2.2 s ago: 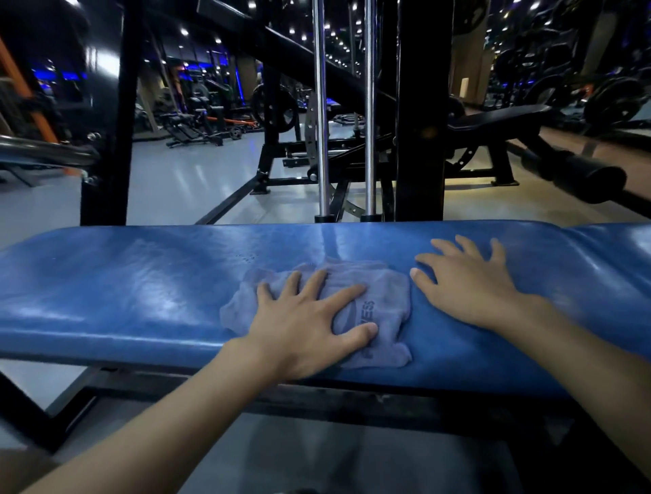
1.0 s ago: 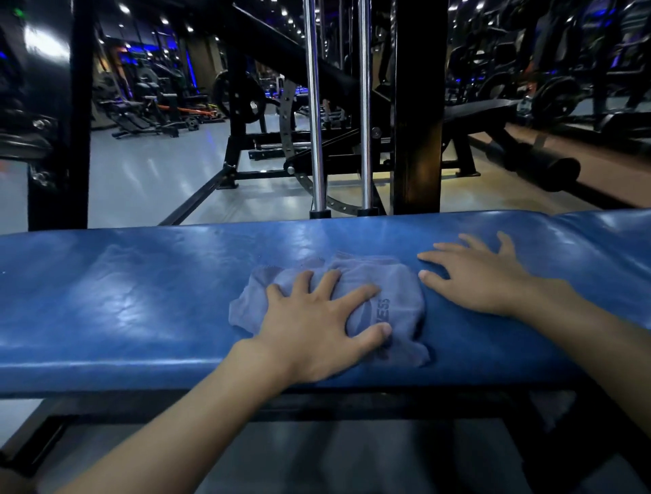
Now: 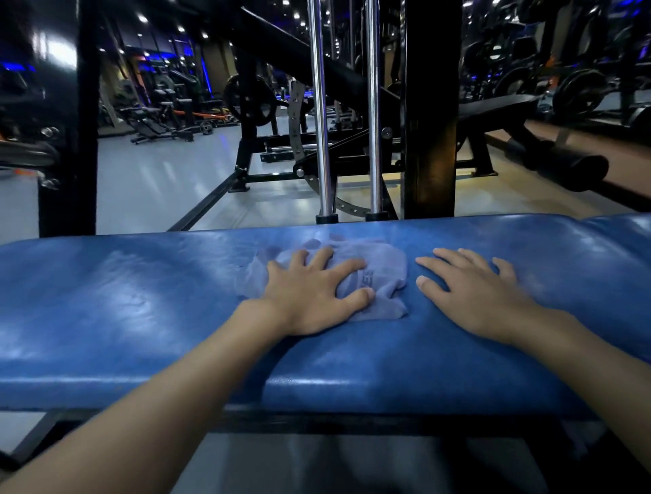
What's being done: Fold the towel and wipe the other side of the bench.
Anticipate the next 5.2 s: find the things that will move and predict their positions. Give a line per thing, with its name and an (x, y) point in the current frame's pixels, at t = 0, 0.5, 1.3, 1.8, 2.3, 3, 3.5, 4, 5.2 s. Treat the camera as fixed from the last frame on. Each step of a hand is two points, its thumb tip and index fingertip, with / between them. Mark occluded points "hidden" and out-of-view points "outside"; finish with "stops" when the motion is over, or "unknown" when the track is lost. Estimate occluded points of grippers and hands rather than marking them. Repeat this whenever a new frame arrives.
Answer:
blue-purple towel: (323, 280) (317, 306) (316, 278) (301, 300) (297, 242) (271, 304) (279, 244) (239, 327) (220, 327)
left hand: (370, 290)/(363, 261) (367, 316)/(358, 271) (354, 284)/(347, 257) (346, 306)/(342, 270) (333, 241)/(326, 230) (312, 311)/(312, 273) (313, 244)/(308, 229) (276, 344)/(289, 292) (252, 341)/(272, 292)
right hand: (422, 273)/(418, 255) (414, 272)/(414, 253) (412, 276)/(411, 255) (396, 274)/(395, 255) (391, 276)/(392, 255) (369, 276)/(369, 253) (366, 279)/(365, 256) (362, 274)/(364, 253) (341, 274)/(345, 257)

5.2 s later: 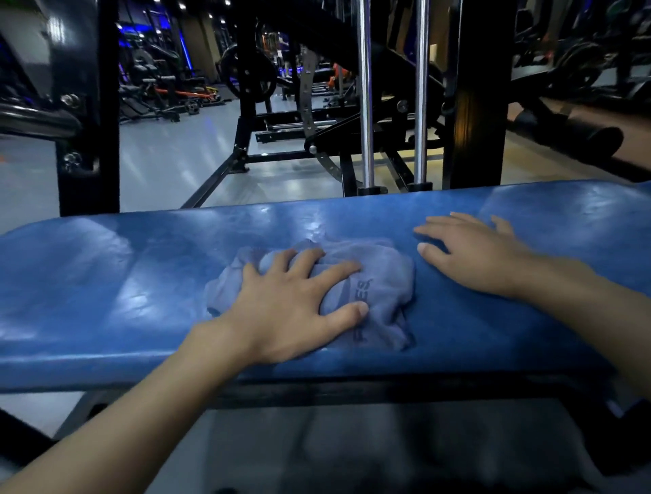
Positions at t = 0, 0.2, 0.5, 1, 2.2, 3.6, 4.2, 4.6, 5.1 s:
blue-purple towel: (313, 294) (311, 295) (314, 234) (300, 243) (279, 243) (228, 293) (248, 227) (236, 245) (205, 291)
left hand: (361, 305)/(355, 259) (360, 302)/(355, 257) (347, 233)/(339, 212) (341, 244)/(335, 224) (320, 243)/(314, 222) (267, 303)/(279, 261) (284, 224)/(282, 207) (275, 245)/(275, 224) (243, 295)/(256, 256)
right hand: (419, 240)/(413, 224) (409, 248)/(404, 230) (411, 246)/(403, 227) (411, 245)/(403, 227) (382, 250)/(379, 231) (343, 242)/(339, 218) (332, 257)/(335, 236) (331, 256)/(335, 236) (308, 247)/(311, 226)

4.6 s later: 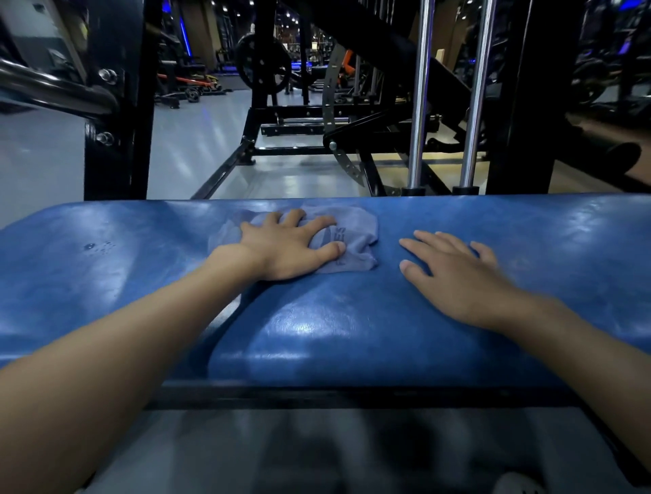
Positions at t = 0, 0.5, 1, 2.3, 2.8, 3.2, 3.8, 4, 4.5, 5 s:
blue-purple towel: (295, 240) (280, 288) (287, 214) (266, 213) (226, 301) (245, 242) (224, 266) (205, 306) (236, 217) (190, 292)
left hand: (342, 243)/(332, 220) (331, 295)/(327, 254) (324, 211)/(312, 196) (305, 208)/(296, 194) (273, 311)/(279, 267) (284, 240)/(284, 222) (270, 267)/(272, 239) (241, 317)/(256, 266) (272, 215)/(267, 200) (227, 297)/(240, 257)
right hand: (404, 257)/(400, 236) (380, 247)/(375, 224) (374, 252)/(369, 233) (352, 251)/(350, 229) (353, 251)/(355, 234) (342, 255)/(343, 235) (340, 255)/(342, 234) (337, 248)/(341, 231) (329, 254)/(330, 234) (329, 254)/(331, 243)

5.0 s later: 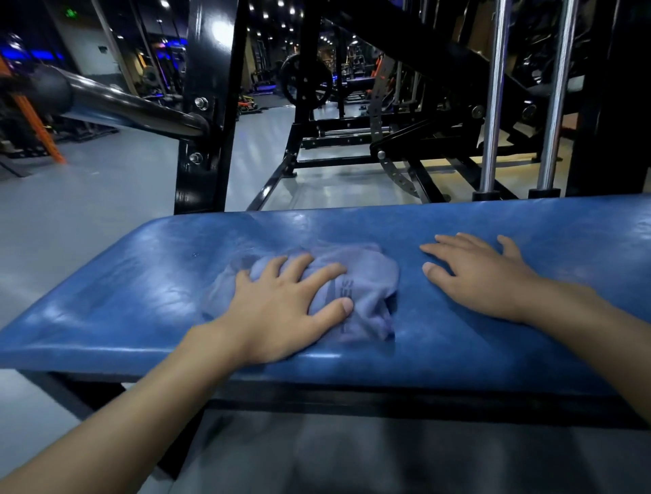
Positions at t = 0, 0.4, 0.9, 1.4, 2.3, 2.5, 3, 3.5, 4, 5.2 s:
blue-purple towel: (303, 295) (299, 272) (298, 233) (268, 300) (257, 282) (243, 306) (269, 224) (229, 293) (250, 242) (236, 233)
left hand: (345, 300)/(341, 262) (338, 272)/(335, 245) (334, 235)/(329, 216) (304, 307)/(311, 264) (290, 285)/(298, 255) (277, 311)/(287, 269) (300, 220)/(297, 206) (261, 298)/(270, 260) (280, 240)/(281, 223) (261, 232)/(263, 217)
right hand: (425, 260)/(420, 248) (399, 256)/(391, 242) (398, 256)/(390, 239) (378, 259)/(373, 238) (374, 262)/(373, 241) (367, 256)/(367, 234) (346, 260)/(345, 239) (345, 262)/(347, 242) (326, 261)/(326, 239) (304, 260)/(310, 241)

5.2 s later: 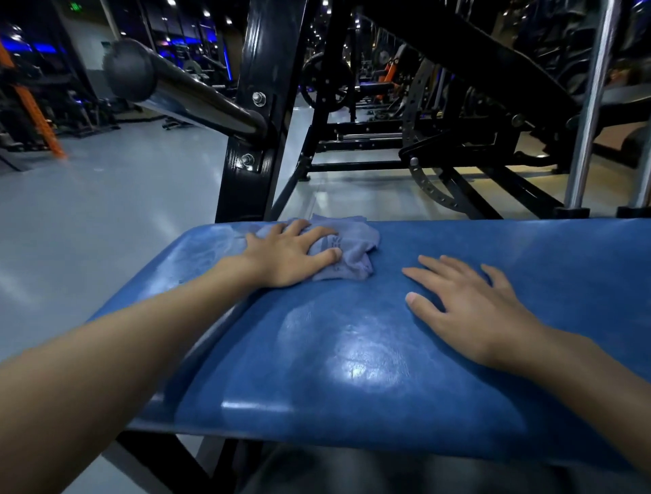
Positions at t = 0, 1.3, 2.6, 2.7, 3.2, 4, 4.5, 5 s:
blue-purple towel: (305, 249) (286, 241) (262, 245) (253, 261) (213, 334) (203, 309) (209, 280) (202, 270)
left hand: (339, 249)/(332, 229) (323, 237)/(317, 219) (298, 244)/(292, 226) (291, 262)/(289, 241) (255, 338)/(267, 287) (242, 309)/(252, 273) (243, 276)/(249, 250) (231, 269)/(235, 247)
right hand: (409, 288)/(402, 262) (382, 288)/(378, 262) (356, 292)/(354, 263) (357, 291)/(354, 263) (330, 290)/(330, 257) (331, 290)/(328, 263) (306, 288)/(309, 259) (308, 288)/(309, 259)

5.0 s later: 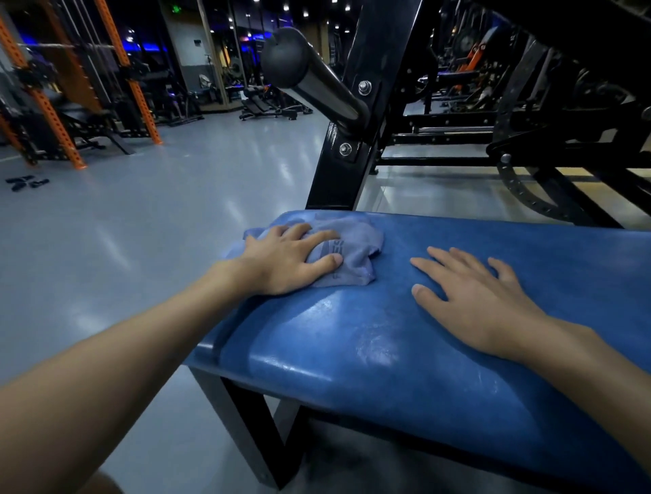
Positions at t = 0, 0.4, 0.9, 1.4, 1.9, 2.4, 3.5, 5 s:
blue-purple towel: (307, 252) (262, 320) (309, 225) (269, 285) (306, 231) (390, 233) (503, 243) outside
left hand: (337, 254)/(335, 233) (297, 323)/(305, 277) (336, 217)/(329, 205) (300, 287)/(304, 257) (339, 227)/(331, 214) (432, 233)/(422, 214) (534, 238)/(502, 213) (597, 266)/(552, 239)
right hand: (416, 281)/(412, 252) (415, 280)/(413, 255) (413, 274)/(410, 245) (412, 275)/(410, 249) (420, 260)/(421, 235) (498, 262)/(496, 238) (618, 255)/(613, 226) (647, 241)/(620, 222)

